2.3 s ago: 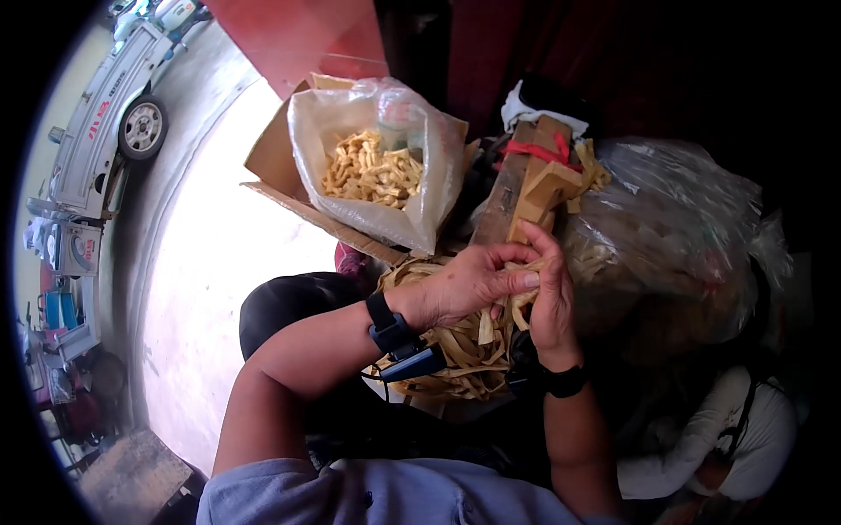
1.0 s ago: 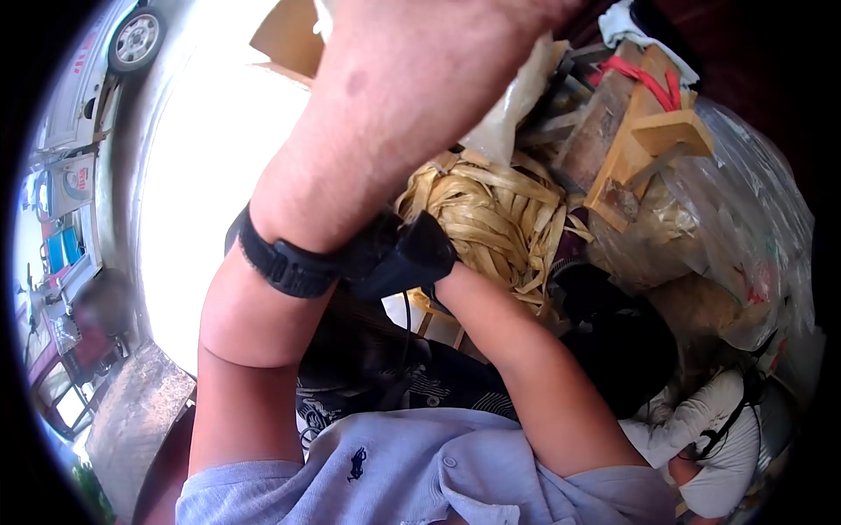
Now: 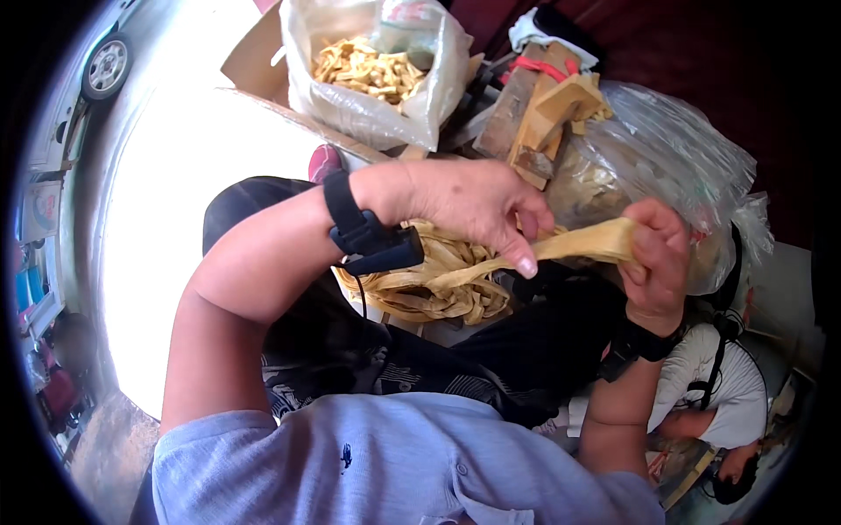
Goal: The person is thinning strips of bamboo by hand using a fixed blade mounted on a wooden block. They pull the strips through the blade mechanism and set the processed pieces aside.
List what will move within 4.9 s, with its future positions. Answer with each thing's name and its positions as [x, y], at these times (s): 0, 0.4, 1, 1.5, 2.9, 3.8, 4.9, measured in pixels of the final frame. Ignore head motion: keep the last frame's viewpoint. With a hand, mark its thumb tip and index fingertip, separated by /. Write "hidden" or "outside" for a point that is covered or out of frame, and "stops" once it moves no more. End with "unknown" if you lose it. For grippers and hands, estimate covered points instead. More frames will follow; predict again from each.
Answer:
long flat yellow strip: [578, 243] [678, 227] [578, 272] [488, 226] [565, 258] [527, 181] [538, 147]
left hand: [531, 273]/[540, 234] [509, 232]/[515, 230] [500, 210]/[530, 204] [518, 155]/[543, 136] [568, 285]/[574, 284] [499, 201]/[507, 192] [528, 131]/[517, 132]
right hand: [643, 231]/[624, 224] [711, 407]/[699, 404] [716, 383]/[673, 362] [629, 187]/[606, 136] [569, 196]/[563, 211] [515, 208]/[520, 203] [552, 150]/[568, 156]

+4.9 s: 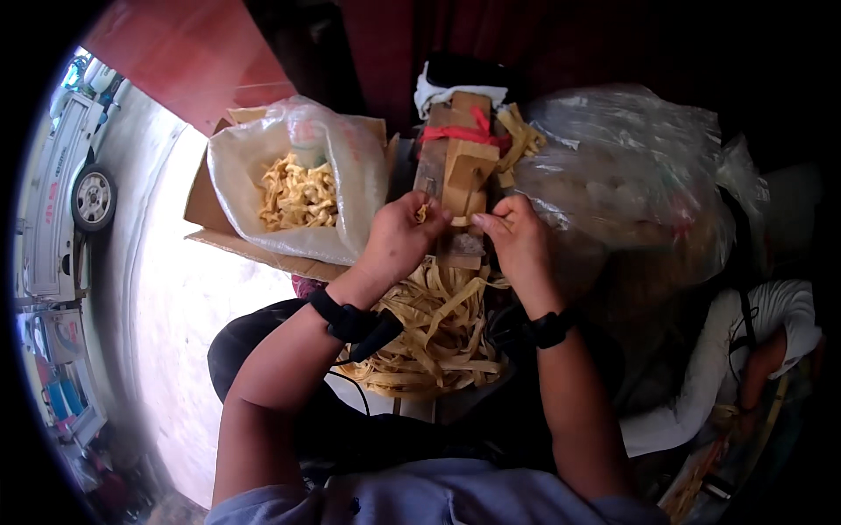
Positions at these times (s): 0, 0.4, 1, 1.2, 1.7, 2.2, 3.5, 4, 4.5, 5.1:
long flat yellow strip: [463, 220] [454, 298] [455, 324] [444, 282] [454, 300] [472, 246] [451, 284] [452, 292] [454, 286] [493, 242]
bunch of short knotted yellow strips: hidden [416, 272] [427, 351] [423, 301] [341, 257] [385, 225] [428, 315] [388, 284] [388, 267] [389, 220]
left hand: [444, 212]/[436, 216] [434, 264]/[448, 277] [432, 322]/[440, 305] [430, 298]/[439, 275] [403, 245]/[405, 253] [436, 230]/[430, 229] [438, 296]/[455, 267] [427, 298]/[431, 291] [434, 287]/[426, 278] [430, 218]/[427, 219]
right hand: [480, 216]/[501, 214] [446, 274]/[439, 258] [451, 309]/[434, 306] [460, 283]/[454, 276] [478, 282]/[466, 332] [492, 243]/[494, 238] [471, 280]/[458, 268] [457, 301]/[464, 322] [461, 291]/[462, 310] [479, 226]/[490, 224]

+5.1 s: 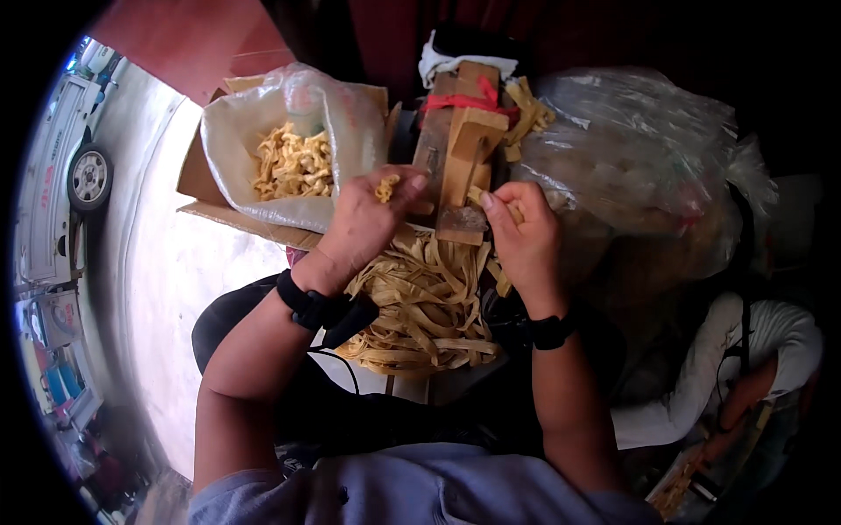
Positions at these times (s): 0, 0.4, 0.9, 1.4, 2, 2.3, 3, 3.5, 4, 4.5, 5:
long flat yellow strip: [497, 217] [476, 344] [453, 253] [457, 281] [460, 257] [467, 196] [483, 328] [450, 257] [444, 288] [440, 261] [490, 198]
bunch of short knotted yellow strips: [386, 189] [424, 357] [430, 277] [351, 244] [388, 233] [412, 184] [438, 351] [433, 283] [406, 295] [358, 228] [419, 180]
left hand: [430, 188]/[428, 189] [460, 399]/[463, 393] [423, 275]/[442, 250] [423, 237]/[421, 242] [434, 246]/[432, 241] [438, 188]/[436, 190] [495, 380]/[497, 384] [433, 281]/[457, 251] [427, 286]/[433, 282] [410, 238]/[406, 229] [443, 187]/[437, 187]
right hand: [483, 199]/[495, 197] [485, 240]/[479, 243] [474, 246]/[460, 243] [471, 264]/[459, 309] [473, 255]/[468, 264] [488, 191]/[502, 189] [485, 257]/[481, 258] [482, 250]/[466, 242] [451, 267]/[438, 281] [469, 265]/[460, 302] [482, 186]/[502, 189]

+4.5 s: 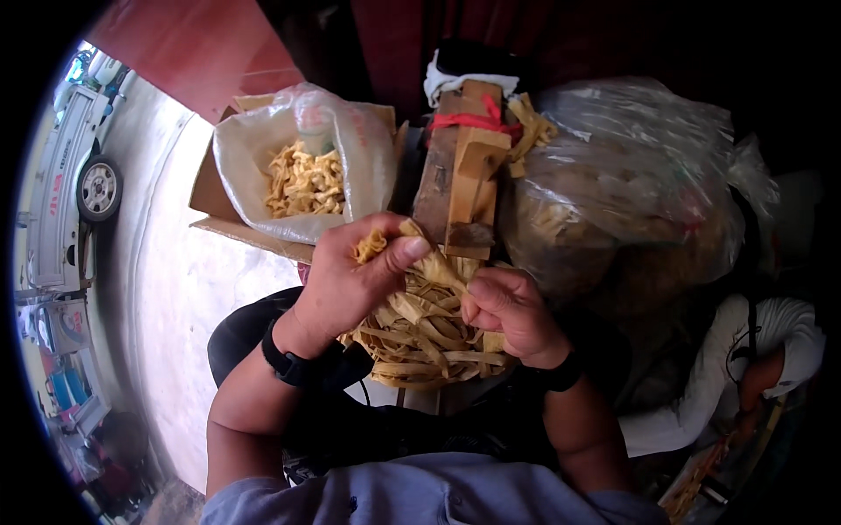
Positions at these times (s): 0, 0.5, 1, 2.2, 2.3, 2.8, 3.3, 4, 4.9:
long flat yellow strip: [449, 276] [497, 214] [469, 277] [451, 272] [447, 277] [449, 282] [480, 211] [491, 360] [453, 273]
bunch of short knotted yellow strips: [372, 245] [428, 197] [403, 252] [440, 306] [430, 305] [403, 262] [430, 198] [453, 368] [442, 307]
left hand: [421, 254]/[417, 246] [451, 204]/[445, 204] [437, 257]/[449, 246] [420, 305]/[442, 283] [426, 299]/[440, 286] [452, 287]/[446, 264] [453, 207]/[450, 208] [488, 371]/[479, 374] [428, 302]/[437, 288]
right hand: [478, 279]/[469, 314] [489, 202]/[508, 204] [438, 286]/[461, 277] [452, 284]/[456, 291] [453, 280]/[458, 299] [462, 278]/[458, 302] [491, 206]/[508, 206] [473, 290]/[482, 290] [450, 289]/[451, 279]

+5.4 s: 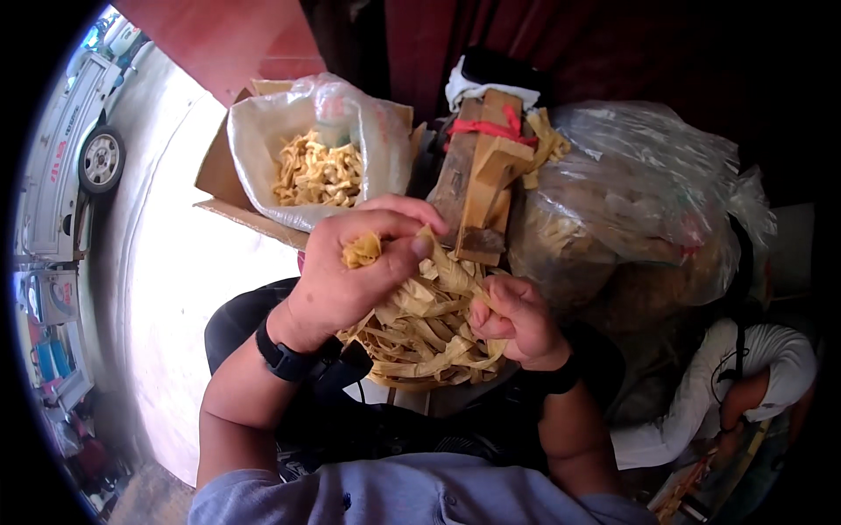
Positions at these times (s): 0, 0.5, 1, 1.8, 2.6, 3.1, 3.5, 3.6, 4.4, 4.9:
long flat yellow strip: [463, 278] [495, 237] [492, 251] [474, 299] [454, 270] [451, 284] [491, 231] [488, 222] [473, 294] [452, 280]
bunch of short knotted yellow strips: [363, 249] [438, 218] [300, 130] hidden hidden hidden hidden hidden hidden hidden
left hand: [422, 247]/[429, 248] [468, 230]/[461, 223] [338, 124]/[324, 127] [451, 329]/[475, 305] [440, 291]/[441, 287] [447, 275]/[447, 260] [474, 224]/[465, 222] [469, 214]/[458, 214] [460, 306]/[474, 288] [418, 295]/[446, 277]
right hand: [503, 281]/[482, 321] [509, 235]/[515, 240] [486, 241]/[501, 240] [468, 277]/[459, 295] [453, 284]/[453, 292] [472, 280]/[458, 309] [512, 230]/[516, 230] [508, 218]/[521, 217] [469, 288]/[459, 289] [464, 283]/[460, 280]

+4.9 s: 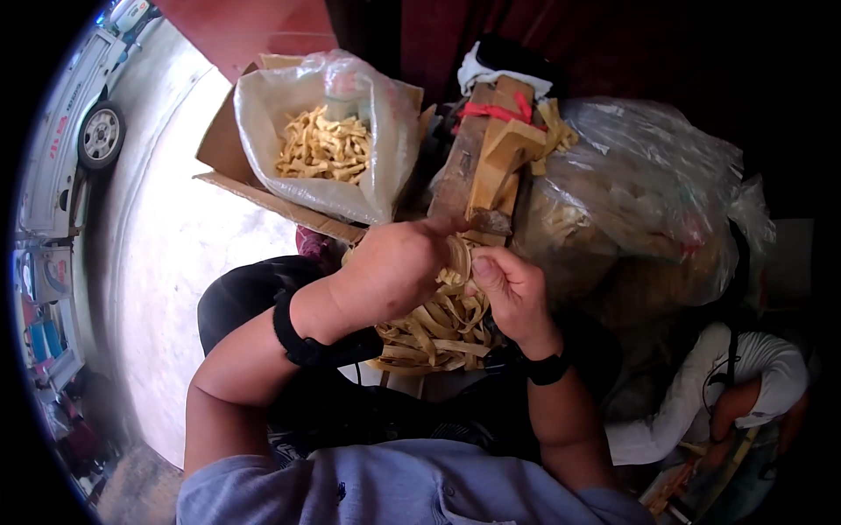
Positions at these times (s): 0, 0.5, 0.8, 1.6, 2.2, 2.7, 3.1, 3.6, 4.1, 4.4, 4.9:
long flat yellow strip: [459, 259] [464, 260] [468, 275] [493, 270] [477, 286] [464, 254] [459, 252] [478, 248] [495, 254] [506, 207] [480, 249]
bunch of short knotted yellow strips: [447, 278] [368, 212] [415, 228] [455, 259] [449, 301] [443, 271] [441, 284] [380, 214] [419, 223] [444, 194] [434, 198]
left hand: [423, 272]/[452, 256] [443, 210]/[438, 216] [460, 251]/[456, 243] [489, 251]/[476, 282] [471, 313]/[498, 289] [429, 277]/[459, 250] [448, 277]/[461, 262] [438, 199]/[435, 208] [470, 231]/[463, 226] [481, 198]/[479, 198] [482, 211]/[474, 214]
right hand: [471, 261]/[467, 259] [499, 256]/[481, 303] [482, 267]/[476, 302] [505, 242]/[512, 218] [492, 247]/[484, 249] [484, 256]/[476, 254] [466, 258]/[460, 254] [533, 239]/[505, 252] [530, 230]/[517, 254] [527, 202]/[523, 208] [479, 225]/[482, 213]

